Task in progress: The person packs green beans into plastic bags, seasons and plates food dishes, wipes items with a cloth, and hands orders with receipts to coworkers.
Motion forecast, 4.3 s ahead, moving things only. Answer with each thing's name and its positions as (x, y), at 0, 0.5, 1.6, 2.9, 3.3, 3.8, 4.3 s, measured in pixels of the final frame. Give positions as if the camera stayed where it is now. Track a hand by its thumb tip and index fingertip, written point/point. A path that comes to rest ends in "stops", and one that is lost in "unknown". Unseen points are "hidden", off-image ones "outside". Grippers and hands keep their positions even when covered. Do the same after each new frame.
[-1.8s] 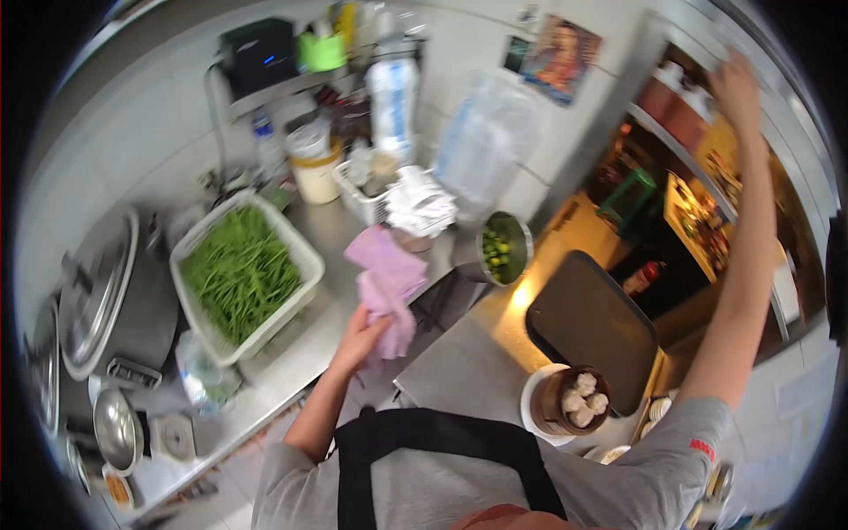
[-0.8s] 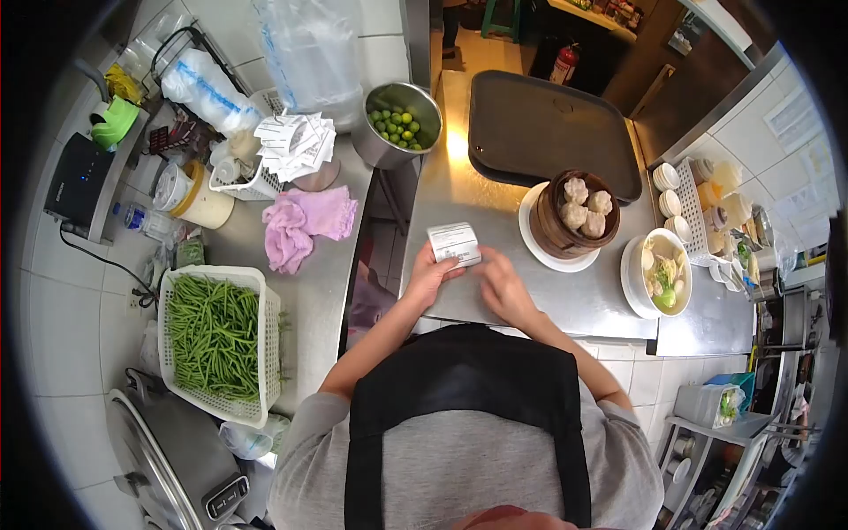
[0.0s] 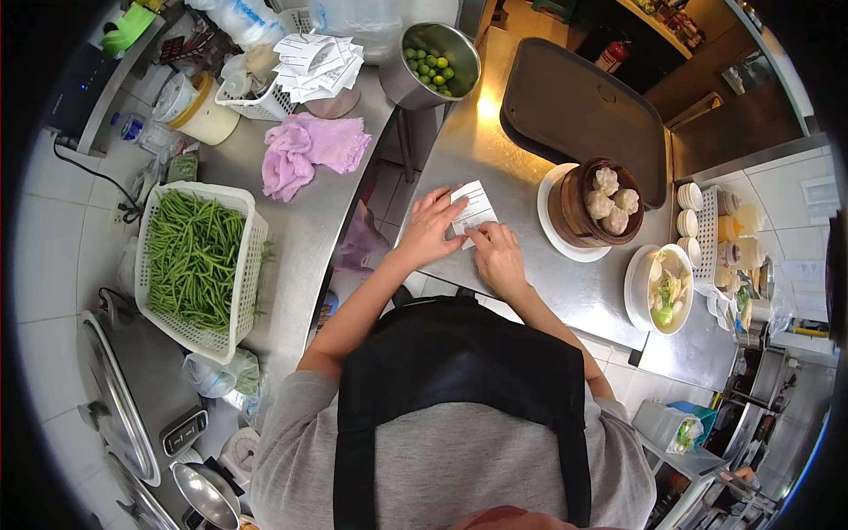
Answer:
white order slip: (473, 211) (472, 210) (474, 210) (331, 42) (316, 59) stops
left hand: (459, 236)/(467, 199) (462, 241)/(462, 199) (461, 243)/(461, 199) (280, 487)/(280, 482) (272, 527)/(271, 519) outside/(263, 524) outside
right hand: (480, 248)/(471, 234) (481, 242)/(475, 235) (481, 254)/(470, 241) (332, 25)/(332, 18) (328, 55)/(331, 21) (426, 260)/(415, 240) (495, 330)/(491, 316)

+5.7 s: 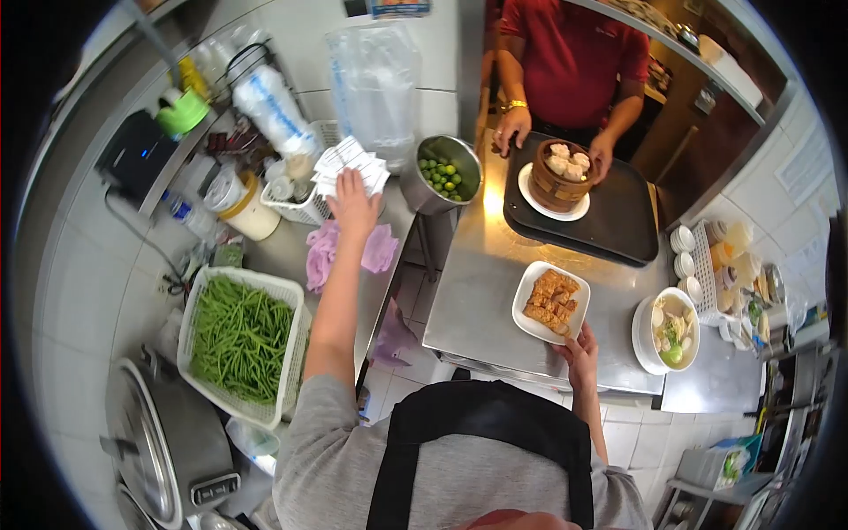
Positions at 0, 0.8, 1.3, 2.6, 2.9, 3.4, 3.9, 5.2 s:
white square dish of fried food: (551, 302) (608, 219) stops
small white sauce cup: hidden (697, 289) (685, 260) (669, 267) stops
translucent squeeze bottle of brown sauce: (745, 269) (745, 269) (745, 269) (786, 249) (733, 256) (721, 281) (723, 287) (772, 250)
left hand: (376, 195)/(354, 170) (497, 265)/(492, 235) (482, 310)/(469, 284) (488, 312)/(473, 284) (503, 326)/(496, 299) (502, 327)/(500, 301) (503, 327)/(499, 301) (495, 331)/(481, 306)
right hand: (568, 336)/(577, 315) (704, 307)/(705, 304) (688, 269)/(690, 269) (776, 243)/(799, 236) (729, 286)/(736, 250) (702, 274)/(701, 260) (707, 276)/(707, 268) (763, 241)/(791, 247)

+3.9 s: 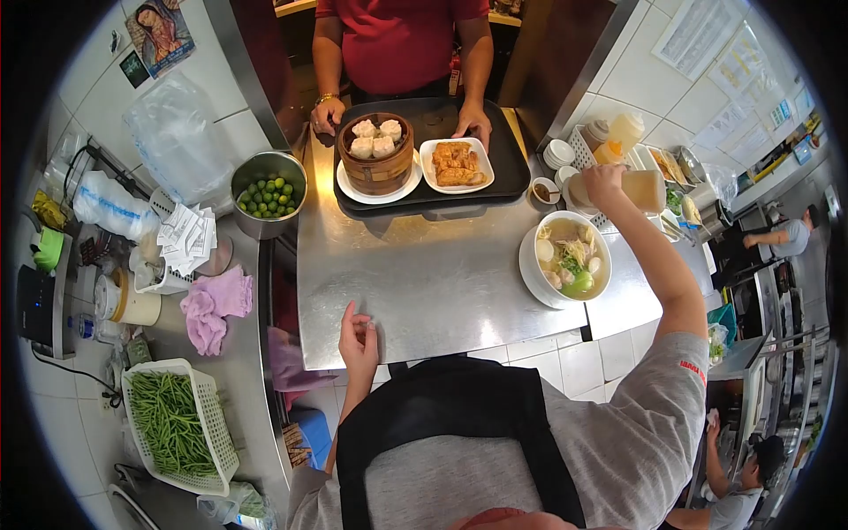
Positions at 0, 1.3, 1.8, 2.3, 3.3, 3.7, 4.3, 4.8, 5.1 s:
translucent squeeze bottle of brown sauce: (620, 191) (671, 134) (640, 165) (640, 165) (640, 165) (640, 165) hidden hidden hidden
white bowl of soup on a plate: (568, 258) (568, 258) (568, 258) (568, 258) (559, 257) (530, 254) (489, 247) (481, 248) (481, 248)
left hand: (370, 326)/(353, 303) (362, 333)/(336, 315) (307, 351)/(284, 337) (305, 334)/(298, 317) (321, 332)/(317, 313) (320, 332)/(315, 312) (221, 284)/(211, 266) (50, 327)/(44, 319) unknown
right hand: (596, 185)/(593, 176) (657, 126)/(696, 124) (669, 153)/(687, 146) (668, 242)/(686, 220) (568, 299)/(576, 285) (545, 295)/(553, 277) (512, 285)/(516, 269) (574, 271)/(587, 257) (617, 234)/(630, 220)

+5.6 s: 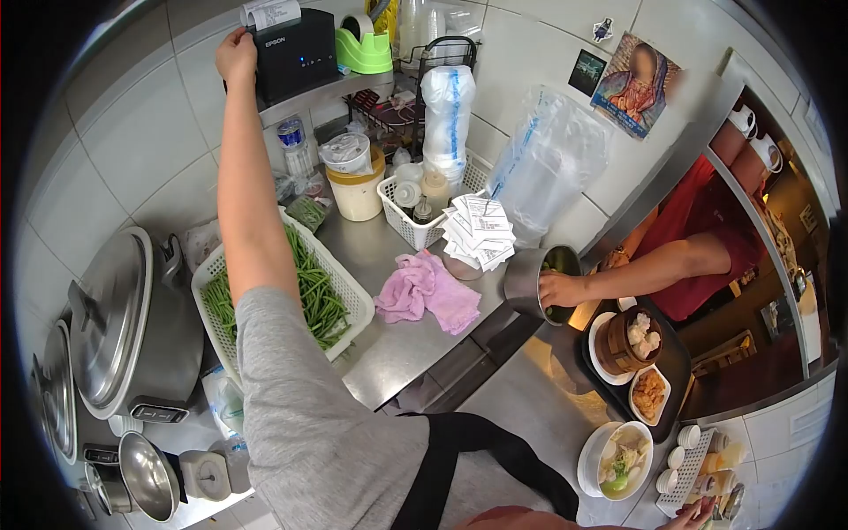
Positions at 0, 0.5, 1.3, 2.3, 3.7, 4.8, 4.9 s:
white printed receipt: (270, 13) (271, 7) (636, 368) (609, 450) hidden hidden hidden
white printed receipt: hidden hidden (600, 351) (582, 412) (491, 393) outside outside
curled white printed receipt: hidden hidden (567, 337) (568, 391) (498, 416) outside outside
left hand: (246, 32)/(244, 28) (275, 15)/(269, 19) (608, 415)/(632, 383) (586, 418)/(599, 403) (497, 409)/(500, 403) outside outside
right hand: (704, 496)/(713, 494) (720, 509)/(736, 501) (662, 403)/(695, 360) (635, 475)/(627, 458) unknown

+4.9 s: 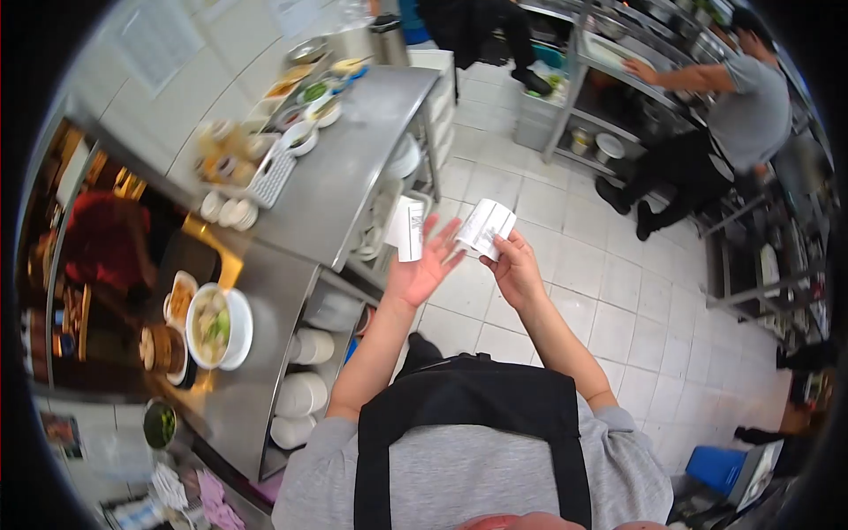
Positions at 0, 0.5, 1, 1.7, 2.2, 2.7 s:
white printed receipt: (486, 228) (554, 135) (553, 62) outside outside hidden
curled white printed receipt: (407, 228) (520, 124) (526, 62) (552, 57) (562, 39) (661, 113)
left hand: (409, 229)/(432, 216) (518, 123)/(533, 125) (526, 59)/(528, 62) (554, 54)/(555, 58) (562, 38)/(565, 43) (658, 109)/(662, 122)
right hand: (496, 236)/(490, 222) (561, 150)/(559, 139) (570, 75)/(563, 65) outside outside (677, 106)/(679, 101)

